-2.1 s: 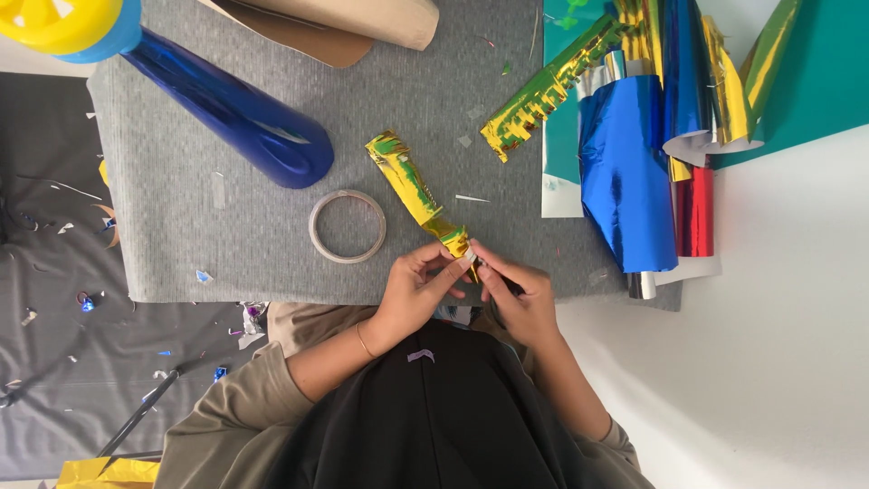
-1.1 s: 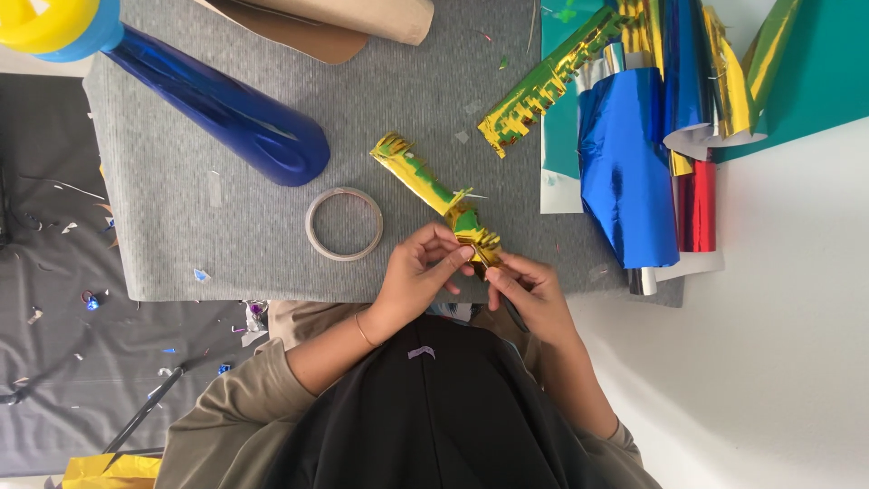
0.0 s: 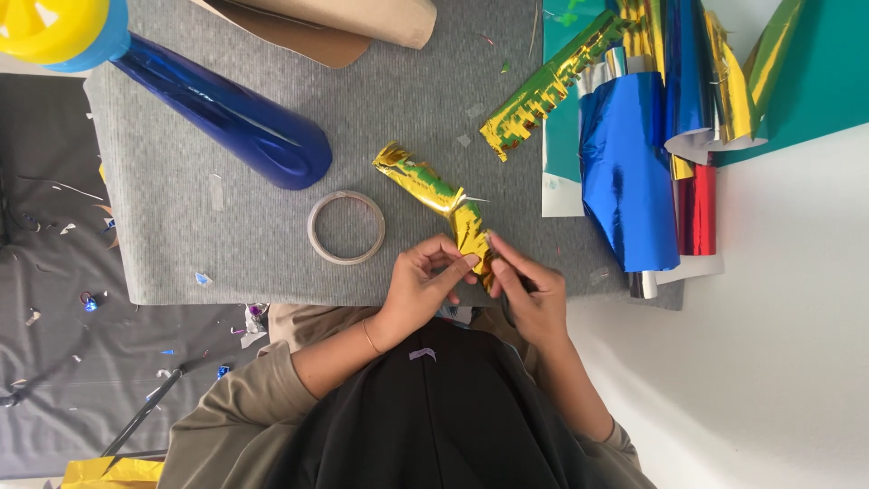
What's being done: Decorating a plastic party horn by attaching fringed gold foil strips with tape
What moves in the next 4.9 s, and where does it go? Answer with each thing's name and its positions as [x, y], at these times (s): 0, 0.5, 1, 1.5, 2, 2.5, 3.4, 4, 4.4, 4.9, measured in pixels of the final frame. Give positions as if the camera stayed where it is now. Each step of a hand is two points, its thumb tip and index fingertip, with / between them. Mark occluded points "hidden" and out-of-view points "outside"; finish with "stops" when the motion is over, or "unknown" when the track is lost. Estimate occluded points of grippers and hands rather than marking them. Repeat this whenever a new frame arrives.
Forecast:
fringed gold foil strip: [451, 205] [456, 202] [460, 208] [456, 217] [462, 223] [447, 234] [451, 238] [458, 241] [464, 244] [462, 247]
black-handled scissors: [513, 281] [507, 292] [509, 290] [515, 303] [506, 290] [516, 283] [522, 298] [512, 299] [520, 269] [515, 295]
left hand: [477, 260]/[467, 266] [479, 261]/[470, 261] [472, 250]/[468, 253] [463, 241]/[457, 249] [474, 251]/[474, 252] [472, 252]/[472, 249] [473, 256]/[472, 252] [471, 258]/[475, 259] [468, 256]/[472, 261] [479, 270]/[477, 265]
right hand: [496, 265]/[491, 237] [491, 270]/[482, 242] [491, 273]/[484, 246] [501, 279]/[500, 228] [495, 266]/[487, 242] [504, 267]/[501, 223] [497, 274]/[488, 227] [492, 276]/[480, 246] [501, 263]/[495, 225] [490, 268]/[473, 248]

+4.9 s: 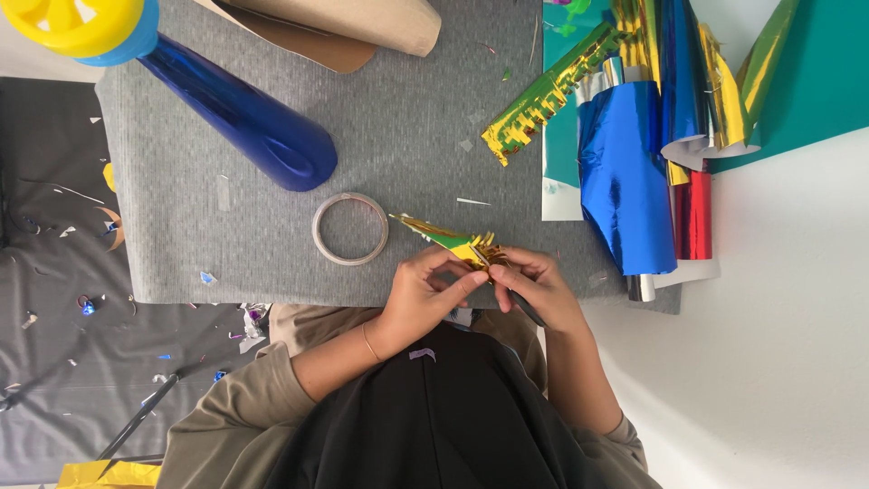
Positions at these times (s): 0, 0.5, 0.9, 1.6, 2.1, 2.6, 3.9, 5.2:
black-handled scissors: [516, 296] [513, 273] [518, 298] [514, 274] [513, 298] [509, 279] [522, 291] [510, 275]
left hand: [482, 270]/[479, 266] [471, 258]/[474, 270] [473, 258]/[476, 264] [473, 254]/[473, 262] [472, 261]/[466, 261] [472, 260]/[472, 259] [460, 253]/[463, 258] [463, 254]/[461, 264]
right hand: [492, 270]/[475, 250] [497, 259]/[491, 230] [497, 276]/[479, 242] [496, 264]/[491, 235] [494, 278]/[480, 245] [488, 266]/[486, 239] [504, 270]/[496, 219] [493, 263]/[486, 230]

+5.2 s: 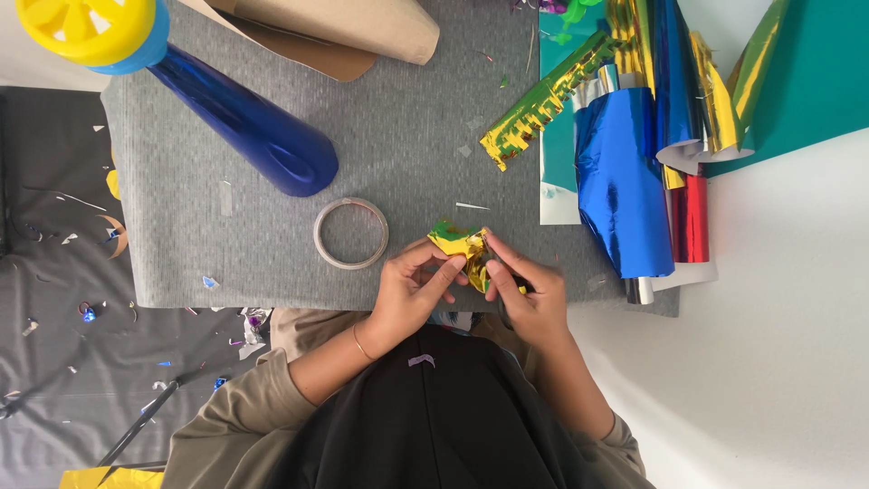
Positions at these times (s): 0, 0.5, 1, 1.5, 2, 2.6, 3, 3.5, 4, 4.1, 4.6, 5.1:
fringed gold foil strip: [467, 249] [470, 244] [468, 252] [473, 251] [468, 254] [464, 260] [481, 266] [431, 208] [434, 181] [425, 162] [407, 169] [417, 146]
black-handled scissors: [509, 278] [507, 299] [506, 279] [504, 298] [502, 278] [500, 276] [511, 262] [549, 223] [544, 213] stops
left hand: [462, 258]/[460, 268] [471, 271]/[460, 269] [464, 263]/[461, 273] [466, 266]/[462, 270] [458, 259]/[464, 270] [459, 258]/[466, 267] [456, 247]/[459, 254] [413, 152]/[401, 99] [434, 131]/[422, 111] [439, 146]/[429, 107] [410, 143]/[405, 127] [393, 193]/[378, 155]
right hand: [492, 267]/[485, 235] [488, 275]/[472, 251] [484, 265]/[480, 238] [484, 276]/[465, 246] [482, 265]/[478, 228] [477, 266]/[469, 240] [502, 249]/[512, 194] [543, 218]/[546, 191] [536, 214]/[541, 188] [537, 214]/[541, 188] [508, 211]/[534, 178] [411, 136]/[404, 90]

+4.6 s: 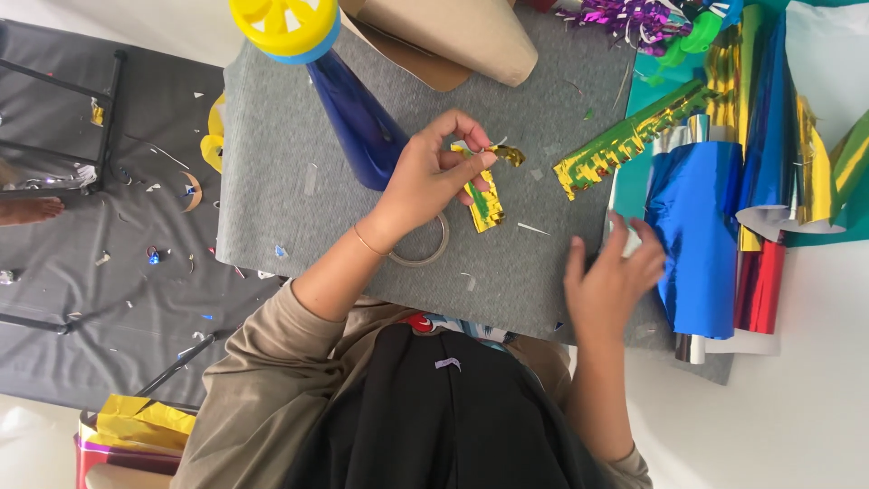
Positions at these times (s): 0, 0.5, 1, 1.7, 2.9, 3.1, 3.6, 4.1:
fringed gold foil strip: [482, 183] [495, 163] [512, 125] stops
roll of clear tape: [418, 236] [418, 236] [414, 215] [460, 259] [477, 230] [473, 232] stops
left hand: [491, 160]/[490, 144] [467, 204]/[461, 165] [426, 254]/[420, 248] [438, 276]/[447, 276] [485, 279]/[481, 263] [487, 278]/[481, 271] stops
right hand: [568, 241]/[602, 213] [491, 153]/[495, 109] [510, 194]/[504, 167] [467, 291]/[471, 285] [522, 252]/[497, 229] [501, 266]/[468, 270] [502, 271]/[486, 290] [500, 276]/[480, 289]

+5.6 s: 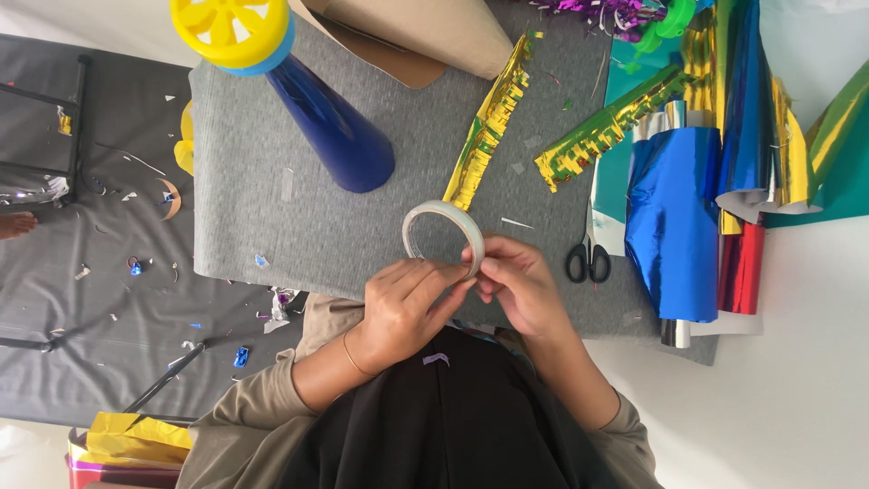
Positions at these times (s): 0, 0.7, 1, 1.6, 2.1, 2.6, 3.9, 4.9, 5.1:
black-handled scissors: [588, 249] [588, 249] [588, 249] [588, 249] [588, 249] [588, 249] [584, 265] [556, 313] [592, 282]
roll of clear tape: [443, 240] [446, 244] [447, 246] [449, 245] [448, 243] [446, 247] [485, 279] [496, 297] [519, 294]
left hand: [466, 279]/[466, 273] [469, 286]/[469, 282] [473, 286]/[471, 281] [470, 288]/[470, 281] [470, 285]/[473, 279] [470, 286]/[469, 277] [499, 289]/[511, 245] [508, 315]/[530, 262] [519, 301]/[531, 236]
right hand: [480, 262]/[466, 253] [486, 278]/[470, 279] [485, 280]/[470, 279] [483, 282]/[474, 280] [486, 282]/[469, 267] [482, 262]/[482, 262] [577, 290]/[591, 261] [555, 335]/[552, 297] [584, 305]/[594, 268]

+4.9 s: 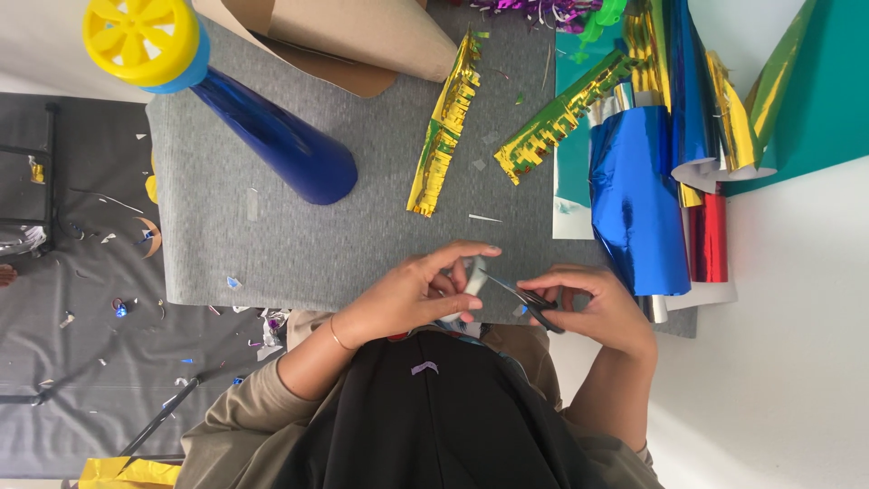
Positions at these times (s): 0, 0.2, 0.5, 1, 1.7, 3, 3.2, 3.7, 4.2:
fringed gold foil strip: [445, 124] [445, 124] [448, 112] [410, 192] [358, 238] [389, 260] [378, 254] [405, 204] [414, 206]
black-handled scissors: [527, 300] [559, 266] [567, 249] [575, 256] [575, 256] [575, 256] [575, 256] [575, 256] hidden
roll of clear tape: [466, 291] [484, 289] [504, 266] stops
blue party horn with yellow cap: [234, 106] [234, 106] [234, 106] [234, 106] [234, 106] [408, 172] [401, 176] [402, 190] [396, 195]
left hand: [478, 307]/[495, 253] [489, 292]/[494, 228] [461, 228]/[434, 170] [376, 258]/[367, 204] [297, 184]/[176, 114] [412, 215]/[348, 109] [346, 213]/[328, 102] [398, 192]/[338, 64] [395, 190]/[378, 73]
right hand: [532, 323]/[524, 286] [558, 290]/[562, 253] [565, 270]/[579, 252] [498, 279]/[501, 260] [411, 169]/[397, 159] [432, 177]/[472, 149] [426, 174]/[464, 145] [423, 183]/[464, 138] [456, 73]/[434, 58]

